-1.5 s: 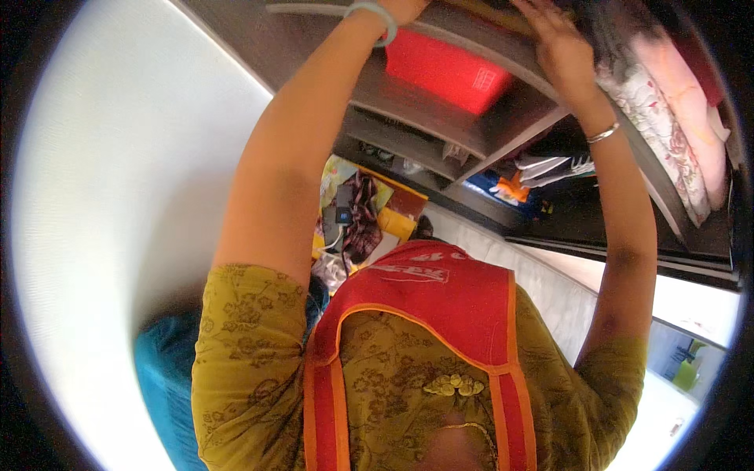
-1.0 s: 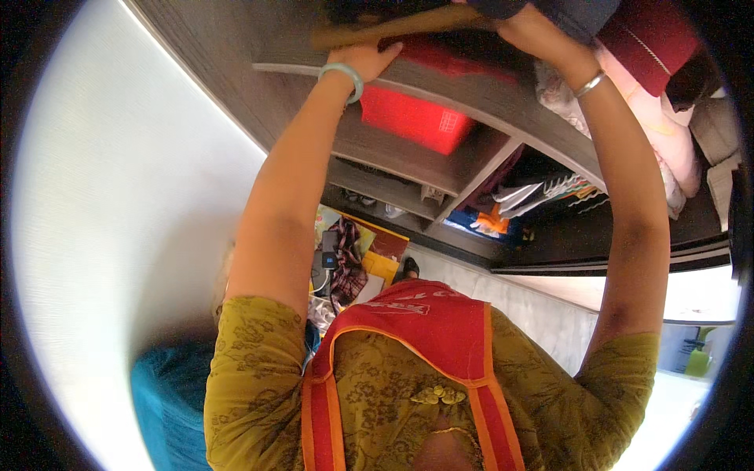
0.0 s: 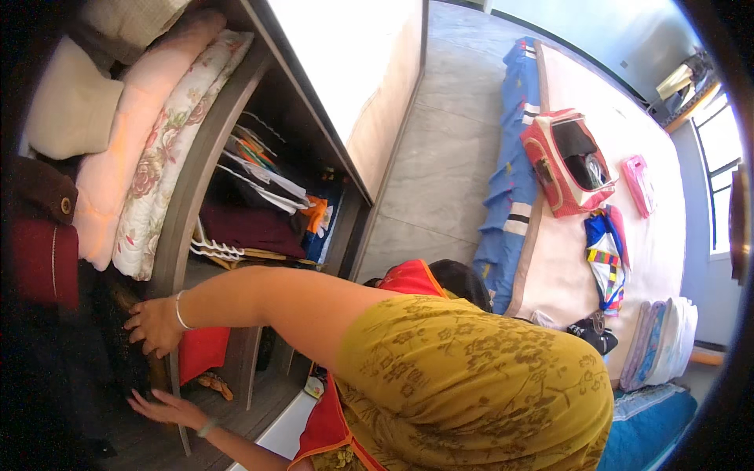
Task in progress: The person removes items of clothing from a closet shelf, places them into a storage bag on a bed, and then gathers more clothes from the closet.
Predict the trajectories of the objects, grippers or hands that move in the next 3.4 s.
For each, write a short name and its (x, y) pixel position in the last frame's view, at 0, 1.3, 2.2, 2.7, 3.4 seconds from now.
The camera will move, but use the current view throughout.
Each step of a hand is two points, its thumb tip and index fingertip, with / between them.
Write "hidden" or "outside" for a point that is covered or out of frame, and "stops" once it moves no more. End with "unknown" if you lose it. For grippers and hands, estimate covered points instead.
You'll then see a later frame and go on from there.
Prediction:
left hand: (148, 391)/(131, 388) (275, 325)/(257, 323) (397, 190)/(390, 190) (389, 239)/(381, 235) (358, 251)/(353, 247)
right hand: (159, 359)/(145, 354) (522, 248)/(519, 249) (542, 227)/(540, 227) (545, 187)/(548, 180) (502, 238)/(500, 233)

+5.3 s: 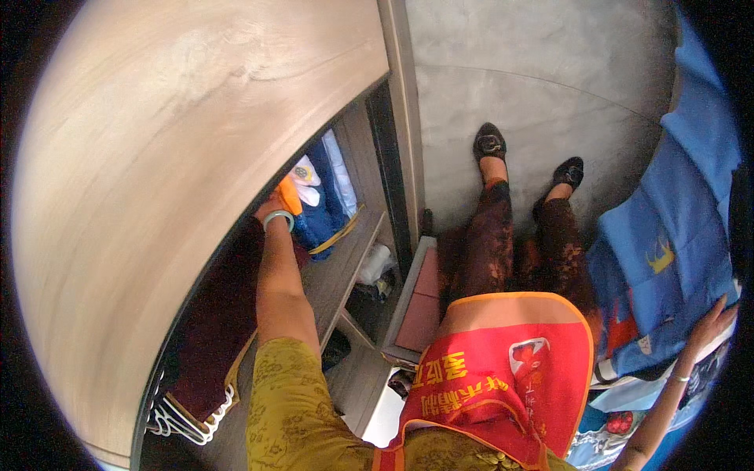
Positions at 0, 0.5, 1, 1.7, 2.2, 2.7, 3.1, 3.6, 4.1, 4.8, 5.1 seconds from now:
dark brown folded garment: hidden (266, 241) (334, 315) hidden hidden hidden hidden hidden hidden hidden hidden
left hand: (274, 189)/(262, 189) (257, 260)/(244, 250) (299, 351)/(295, 329) unknown

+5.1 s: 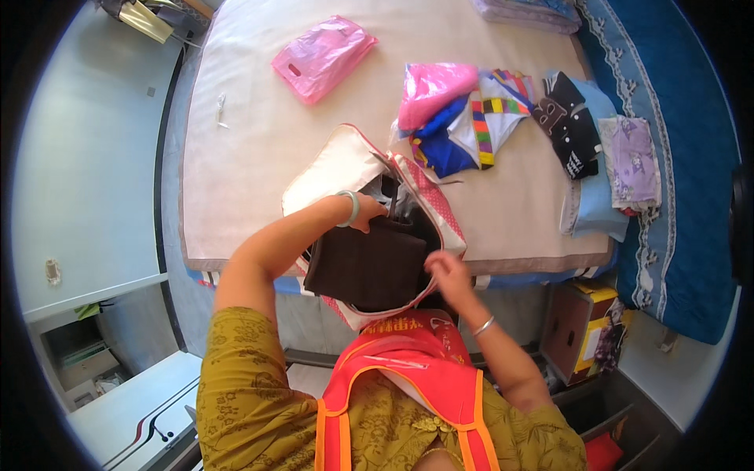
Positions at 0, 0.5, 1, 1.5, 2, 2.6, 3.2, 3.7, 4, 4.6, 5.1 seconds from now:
dark brown folded garment: (369, 266) (363, 294) (378, 248) (376, 235) (376, 234) (379, 233) (380, 232) (384, 235) (386, 238) (365, 229) (363, 234)
red and cream storage bag: (383, 230) (383, 230) (372, 229) (370, 227) (371, 229) (369, 223) (371, 226) (366, 223) (373, 224) (374, 223) (379, 226)
left hand: (366, 234)/(383, 219) (330, 278)/(347, 272) (397, 204)/(407, 200) (394, 205)/(387, 177) (414, 213)/(404, 183) (407, 197)/(399, 173) (404, 199)/(393, 172) (377, 178)/(371, 169) (371, 181)/(361, 173) (438, 219)/(434, 190) (412, 258)/(416, 232)
right hand: (427, 269)/(422, 261) (355, 262)/(346, 255) (434, 208)/(433, 195) (433, 203)/(430, 196) (428, 198)/(430, 192) (431, 197)/(433, 188) (368, 158)/(374, 154) (375, 144)/(371, 145) (433, 206)/(429, 188) (447, 225)/(443, 211) (448, 231)/(446, 213)

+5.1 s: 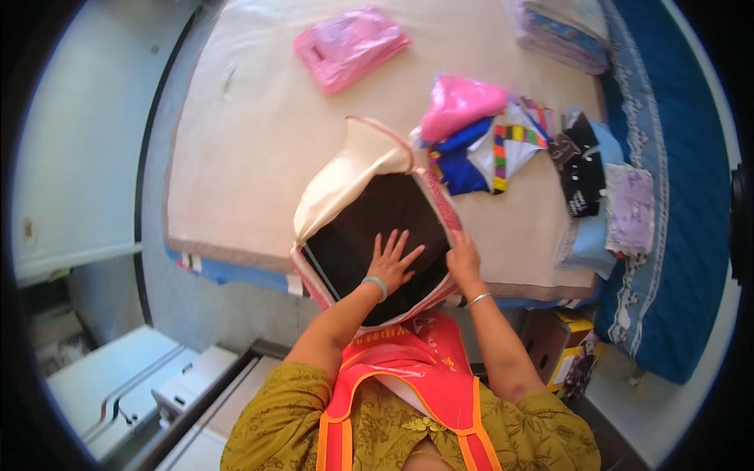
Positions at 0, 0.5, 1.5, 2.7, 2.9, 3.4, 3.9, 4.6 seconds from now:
pink plastic shopping bag: (351, 47) (351, 47) (349, 43) (399, 279) (382, 277) (375, 265) (346, 275) (361, 271)
left hand: (411, 272)/(420, 247) (389, 294)/(391, 268) (325, 69)/(322, 74) (416, 384)/(422, 378) (357, 335)/(358, 327) (354, 284)/(352, 270) (430, 281)/(429, 267) (329, 285)/(313, 278)
right hand: (451, 249)/(452, 231) (376, 238)/(371, 217) unknown

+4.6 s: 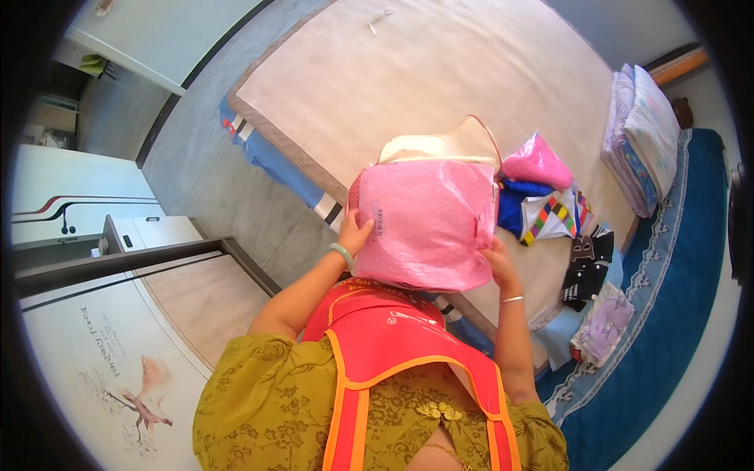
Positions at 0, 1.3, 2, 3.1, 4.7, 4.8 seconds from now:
red and cream storage bag: (434, 151) (419, 183) (423, 180) (426, 201) (452, 203) (452, 204)
pink plastic shopping bag: (425, 224) (446, 220) (435, 219) (427, 226) (437, 222) (439, 221)
left hand: (375, 221)/(362, 208) (378, 218)/(378, 213) (370, 219)/(364, 221) (360, 258)/(359, 254) (436, 223)/(438, 190) (448, 220)/(450, 186)
right hand: (478, 254)/(473, 240) (398, 215)/(404, 180) (382, 218)/(381, 201) (367, 260)/(359, 247) (496, 221)/(499, 214) (494, 232)/(499, 224)

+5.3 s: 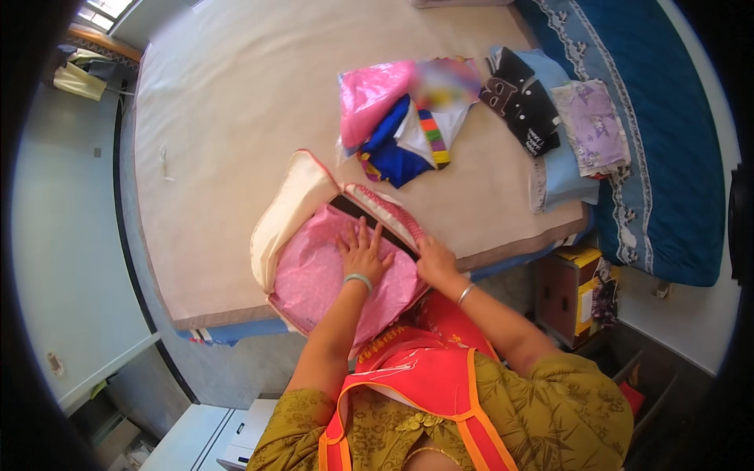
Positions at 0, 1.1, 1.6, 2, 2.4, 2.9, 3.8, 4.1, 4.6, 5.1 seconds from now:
red and cream storage bag: (342, 253) (329, 239) (329, 239) (329, 239) (329, 239) (329, 239) (329, 239) (329, 239) (348, 248) (339, 246)
pink garment in clear plastic bag: (371, 99) (371, 99) (373, 93) (376, 90) (391, 66) (338, 286) (350, 265) (344, 272) (345, 275) (338, 275)
left hand: (394, 254)/(379, 222) (404, 280)/(403, 268) (406, 289)/(405, 275) (409, 284)/(409, 265) (410, 269)/(410, 248) (296, 297)/(286, 277) (299, 296)/(288, 282) (309, 277)/(295, 258) (351, 254)/(343, 240) (368, 247)/(357, 236)
right hand: (422, 257)/(422, 245) (418, 129)/(417, 129) (347, 136)/(330, 134) (365, 117)/(363, 117) (418, 71)/(412, 59) (416, 301)/(408, 296) (414, 237)/(424, 230) (390, 252)/(392, 243) (405, 249)/(408, 242) (416, 246)/(420, 234)

